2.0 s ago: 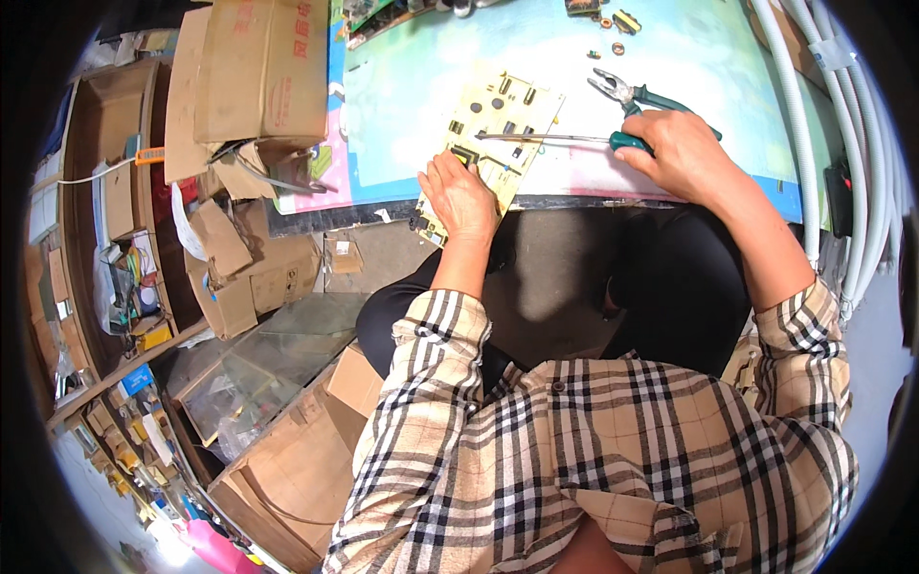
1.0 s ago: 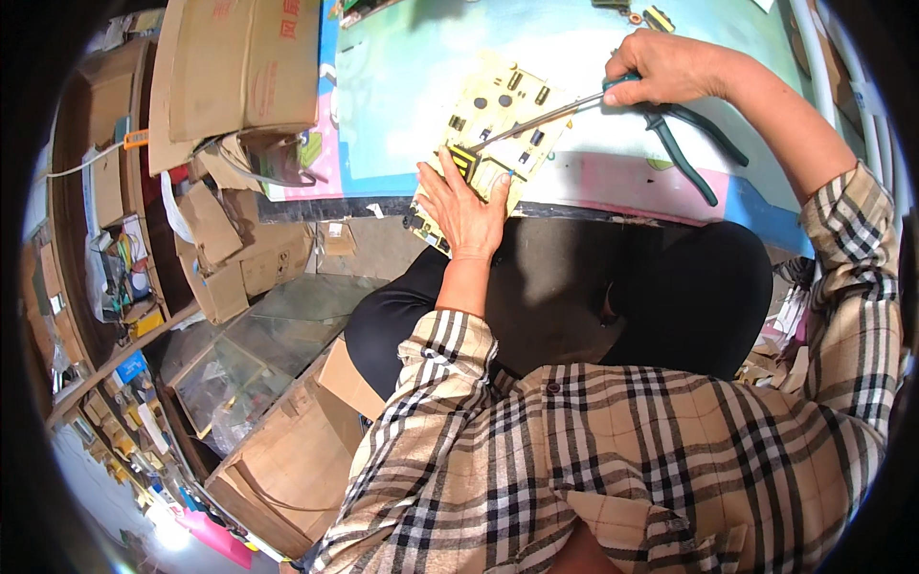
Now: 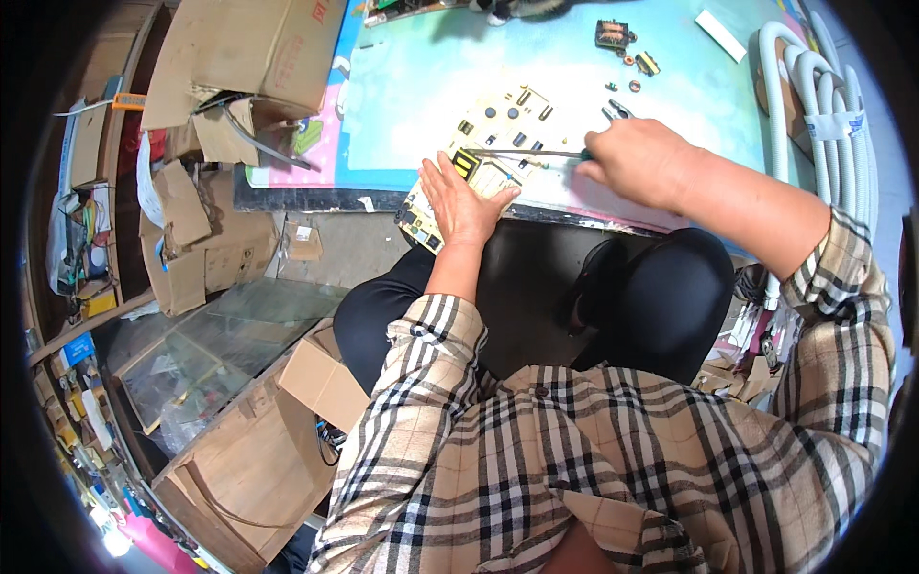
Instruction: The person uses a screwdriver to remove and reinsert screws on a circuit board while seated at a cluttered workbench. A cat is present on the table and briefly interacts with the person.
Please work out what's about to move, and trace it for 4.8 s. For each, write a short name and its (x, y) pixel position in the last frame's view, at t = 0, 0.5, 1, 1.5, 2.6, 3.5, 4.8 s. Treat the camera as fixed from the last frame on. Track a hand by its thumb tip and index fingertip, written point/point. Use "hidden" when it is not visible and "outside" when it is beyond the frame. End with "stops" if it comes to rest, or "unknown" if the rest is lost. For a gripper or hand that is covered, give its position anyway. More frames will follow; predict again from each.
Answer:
green-handled screwdriver: (553, 154) (566, 176) (562, 178) (566, 193) (550, 196) (540, 194) (518, 200)
left hand: (513, 191)/(437, 153) (473, 171)/(433, 153) (465, 170)/(440, 166) (465, 172)/(439, 158) (461, 170)/(436, 160) (452, 152)/(432, 162) (442, 145)/(437, 169)
right hand: (596, 173)/(604, 163) (608, 191)/(623, 193) (601, 200)/(616, 192) (597, 215)/(613, 211) (580, 222)/(599, 222) (574, 225)/(597, 230) (543, 227)/(557, 242)

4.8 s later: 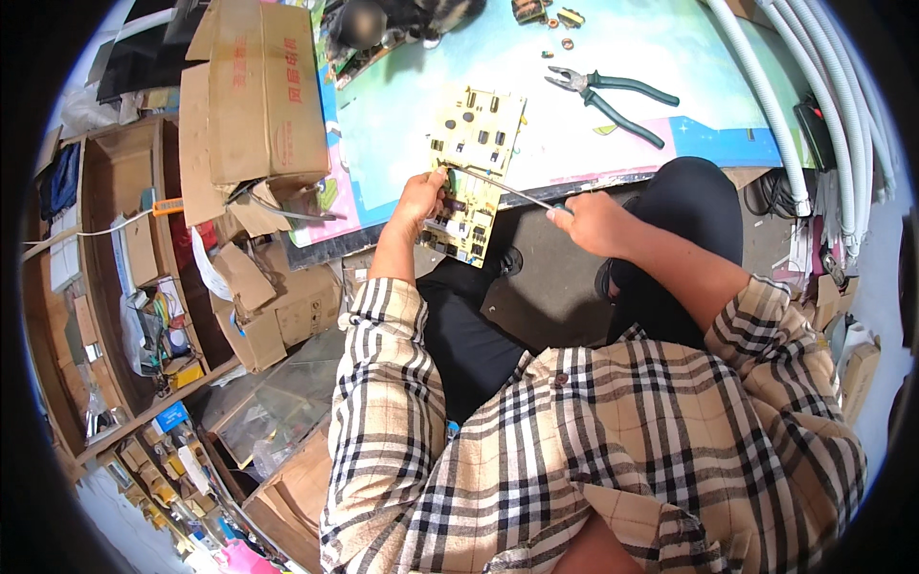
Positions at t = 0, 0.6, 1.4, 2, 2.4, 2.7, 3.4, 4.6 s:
green-handled screwdriver: (520, 195) (512, 221) (514, 244) (519, 239) (519, 238) (523, 228) (520, 220) (501, 165)
left hand: (442, 166)/(447, 189) (454, 185)/(450, 194) (445, 210)/(448, 209) (456, 224)/(445, 225) (461, 203)/(441, 206) (450, 191)/(437, 190) (459, 196)/(450, 194) (457, 183)/(446, 188)
right hand: (550, 214)/(574, 223) (535, 258)/(553, 260) (541, 280)/(560, 279) (551, 278)/(569, 274) (547, 270)/(564, 270) (560, 271)/(575, 270) (546, 251)/(562, 241) (538, 177)/(555, 166)

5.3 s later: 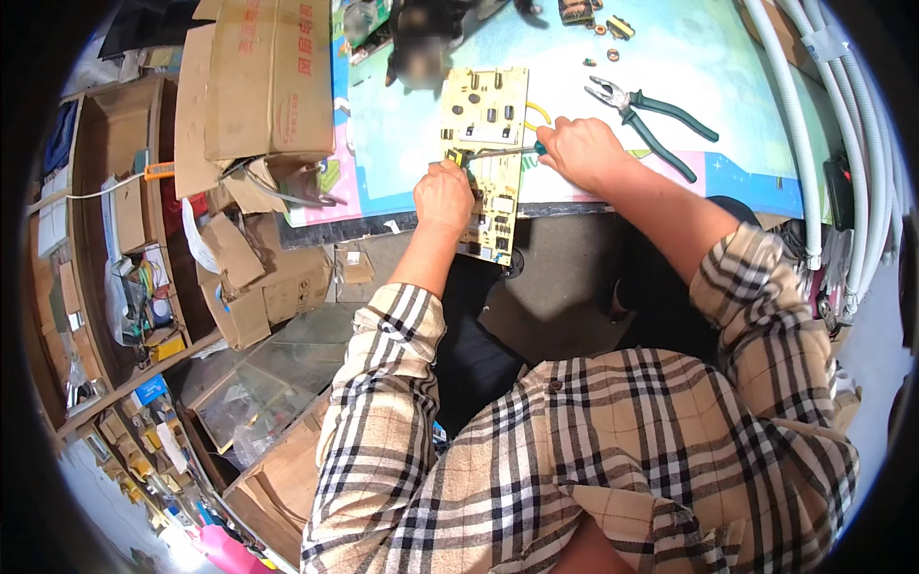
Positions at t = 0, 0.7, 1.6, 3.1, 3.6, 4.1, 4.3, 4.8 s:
yellow circuit board: (481, 161) (497, 152) (483, 178) (475, 169) (484, 156) (433, 143) (431, 128) (426, 125)
green-handled screwdriver: (514, 149) (469, 171) (444, 207) (450, 201) (469, 204) (424, 157) (382, 154) (426, 131)
left hand: (463, 172)/(447, 176) (468, 172)/(456, 167) (467, 176)/(450, 170) (471, 189)/(436, 194) (447, 212)/(443, 215) (374, 149)/(367, 151) (364, 128)/(364, 135) (357, 116)/(335, 123)
right hand: (546, 157)/(556, 141) (541, 164)/(557, 146) (557, 186)/(569, 168) (546, 168)/(565, 156) (545, 151)/(559, 161) (553, 133)/(564, 120) (536, 123)/(549, 107) (543, 105)/(566, 109)

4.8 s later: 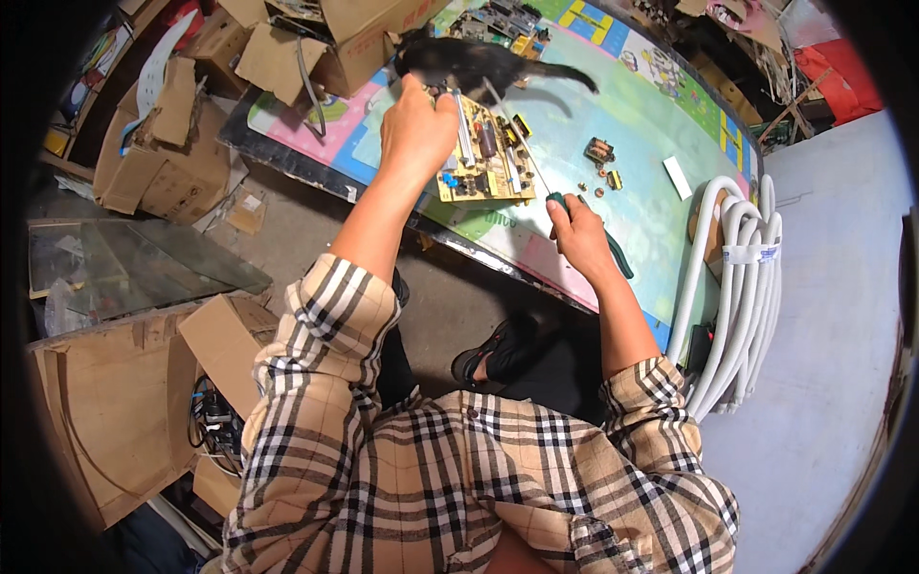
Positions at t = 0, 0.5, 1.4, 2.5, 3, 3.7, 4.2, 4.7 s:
yellow circuit board: (474, 149) (497, 152) (501, 141) (512, 163) (503, 160) (441, 149) (445, 174) (434, 174)
green-handled screwdriver: (531, 161) (547, 178) (638, 199) (662, 225) stops
small yellow-handled cutters: hidden hidden hidden hidden hidden (519, 181) (525, 191) (515, 220)
left hand: (443, 97)/(411, 82) (483, 81)/(456, 77) (488, 87)/(475, 69) (480, 125)/(466, 98) (467, 116)/(455, 94) (381, 100)/(372, 88) (417, 137)/(402, 122) (406, 133)/(392, 117)
right hand: (549, 202)/(556, 216) (547, 219)/(560, 224) (610, 224)/(619, 234) (566, 250)/(595, 230) (600, 230)/(604, 233) (519, 195)/(534, 185) (515, 194)/(517, 197) (506, 204)/(501, 211)

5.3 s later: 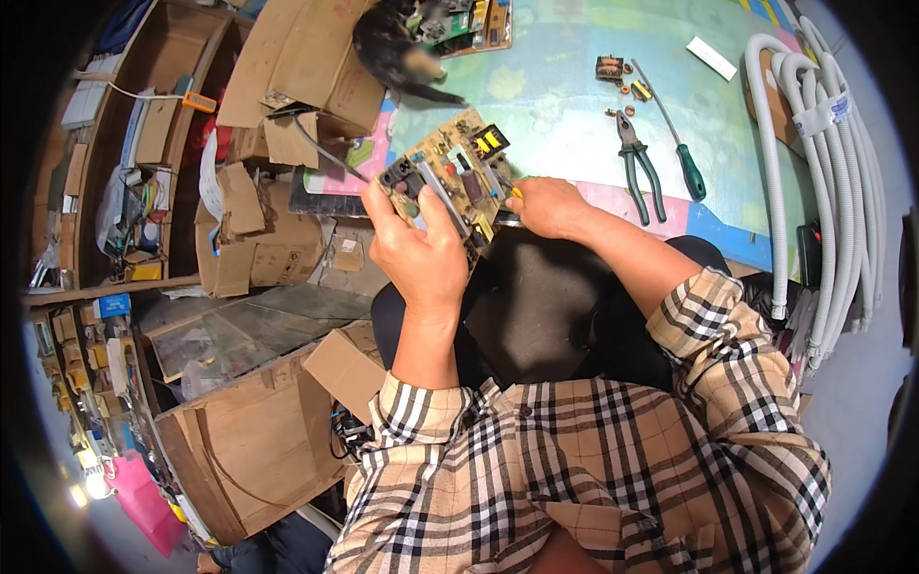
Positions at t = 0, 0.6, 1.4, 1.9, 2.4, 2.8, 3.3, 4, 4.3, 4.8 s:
yellow circuit board: (449, 184) (459, 187) (469, 181) (474, 179) (469, 177) (469, 174) (462, 175) (457, 176) (470, 180) (479, 181)
small yellow-handled cutters: (513, 192) (512, 181) (516, 176) (519, 171) (509, 186) (499, 185) (496, 183) (508, 175) (510, 173) (515, 171)
left hand: (424, 189)/(398, 171) (436, 210)/(409, 189) (459, 213)/(431, 184) (469, 214)/(446, 185) (446, 209)/(415, 181) (447, 208)/(417, 181) (441, 204)/(412, 180) (431, 205)/(405, 180) (451, 208)/(424, 179) (466, 208)/(444, 178)
right hand: (508, 201)/(521, 199) (510, 197)/(523, 196) (522, 191)/(532, 194) (541, 190)/(541, 191) (525, 207)/(525, 204) (512, 204)/(515, 203) (500, 191)/(510, 192) (523, 193)/(524, 193) (510, 184)/(526, 190) (531, 189)/(533, 188)

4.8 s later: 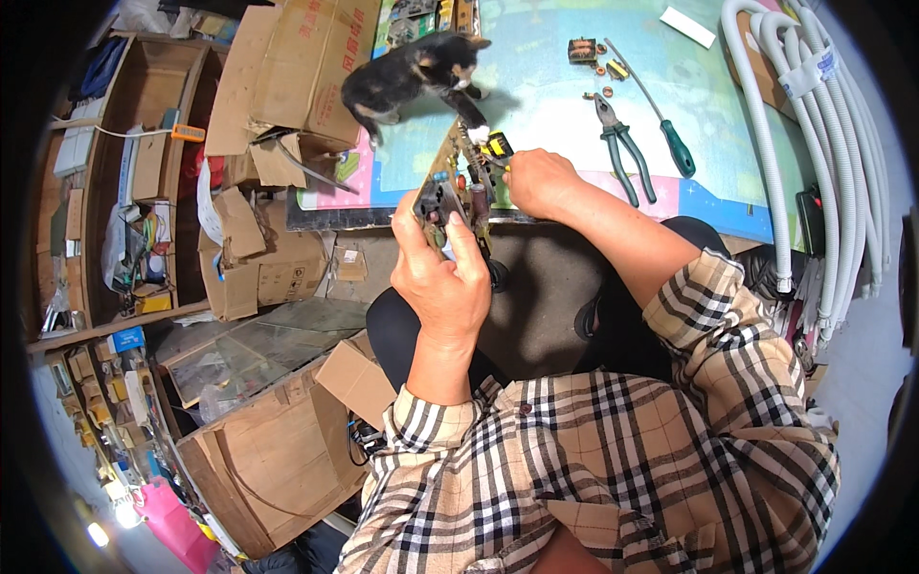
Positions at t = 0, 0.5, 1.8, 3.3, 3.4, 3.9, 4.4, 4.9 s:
yellow circuit board: (459, 187) (467, 178) (476, 158) (476, 162) (478, 162) (494, 164) (494, 161) (505, 163)
small yellow-handled cutters: (503, 168) (508, 166) (521, 164) (522, 161) (515, 164) (510, 170) (511, 166) (515, 162)
left hand: (450, 215)/(423, 188) (466, 214)/(443, 184) (465, 195)/(449, 157) (463, 207)/(447, 174) (467, 208)/(453, 175) (481, 218)/(470, 181) (482, 215)/(470, 182) (490, 222)/(479, 183)
right hand: (520, 184)/(523, 183) (508, 181)/(521, 180) (513, 173)/(529, 187) (517, 176)/(538, 196) (511, 178)/(534, 201) (514, 185)/(530, 207) stops

